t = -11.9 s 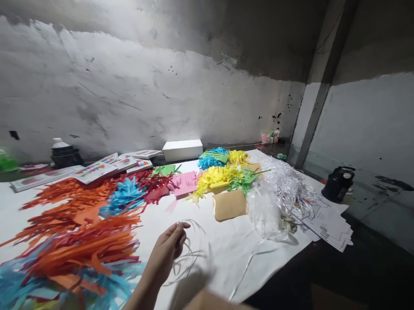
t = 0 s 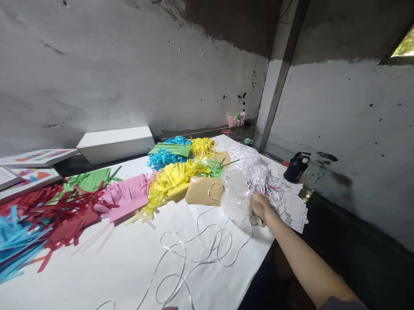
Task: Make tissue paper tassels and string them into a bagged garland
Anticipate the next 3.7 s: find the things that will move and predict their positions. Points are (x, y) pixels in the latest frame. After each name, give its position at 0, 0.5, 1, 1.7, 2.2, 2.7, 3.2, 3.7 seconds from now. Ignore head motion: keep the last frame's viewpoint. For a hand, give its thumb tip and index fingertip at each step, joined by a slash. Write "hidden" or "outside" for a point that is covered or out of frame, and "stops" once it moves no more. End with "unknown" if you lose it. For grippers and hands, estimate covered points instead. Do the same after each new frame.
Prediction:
metal needle: hidden hidden (270, 215) outside outside outside outside outside
right hand: (247, 204)/(250, 200) (249, 200)/(252, 195) (265, 217)/(268, 222) outside outside outside outside outside

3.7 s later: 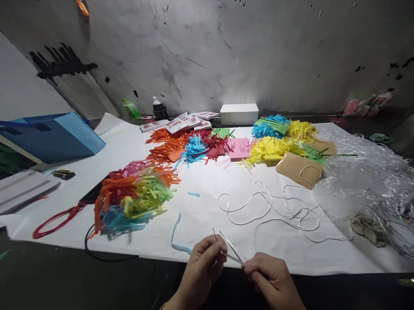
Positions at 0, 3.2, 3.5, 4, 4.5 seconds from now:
white ribbon: (265, 220) (279, 195) (280, 199) hidden hidden
green tissue tassel: (153, 186) (223, 188) (227, 194) (217, 195) (215, 205)
left hand: (220, 242)/(221, 254) (219, 184)/(226, 186) (222, 196)/(231, 197) (233, 213)/(235, 198) (207, 205)/(213, 215)
right hand: (248, 268)/(244, 280) (252, 198)/(248, 202) (236, 181)/(234, 186) unknown

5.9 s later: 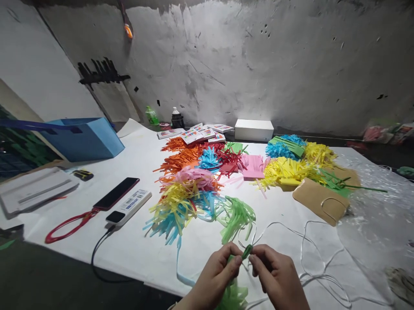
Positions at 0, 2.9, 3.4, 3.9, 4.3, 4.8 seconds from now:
white ribbon: (303, 251) (311, 251) (318, 253) (308, 245) (309, 252) (309, 253)
pink tissue tassel: (194, 178) hidden (239, 232) (233, 246) (238, 257) (241, 257)
right hand: (248, 256)/(246, 259) (255, 262)/(245, 263) (274, 244)/(264, 239) (263, 254)/(256, 243) (254, 257)/(245, 258) (256, 260)/(250, 265)

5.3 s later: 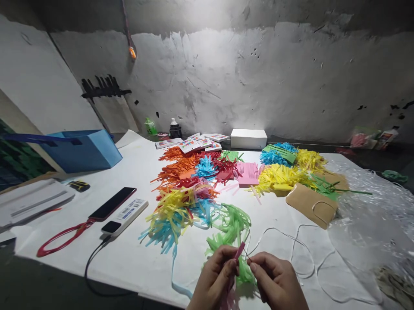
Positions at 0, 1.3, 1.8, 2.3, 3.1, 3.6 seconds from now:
pink tissue tassel: (235, 261) (175, 235) (168, 224) (191, 289) (201, 242) outside
yellow tissue tassel: (173, 207) (179, 201) (173, 198) (217, 251) (218, 242) (216, 255)
left hand: (236, 260)/(241, 256) (177, 196)/(176, 199) (166, 193)/(168, 197) (198, 228)/(193, 246) (233, 268)/(243, 265) (242, 280)/(231, 279)

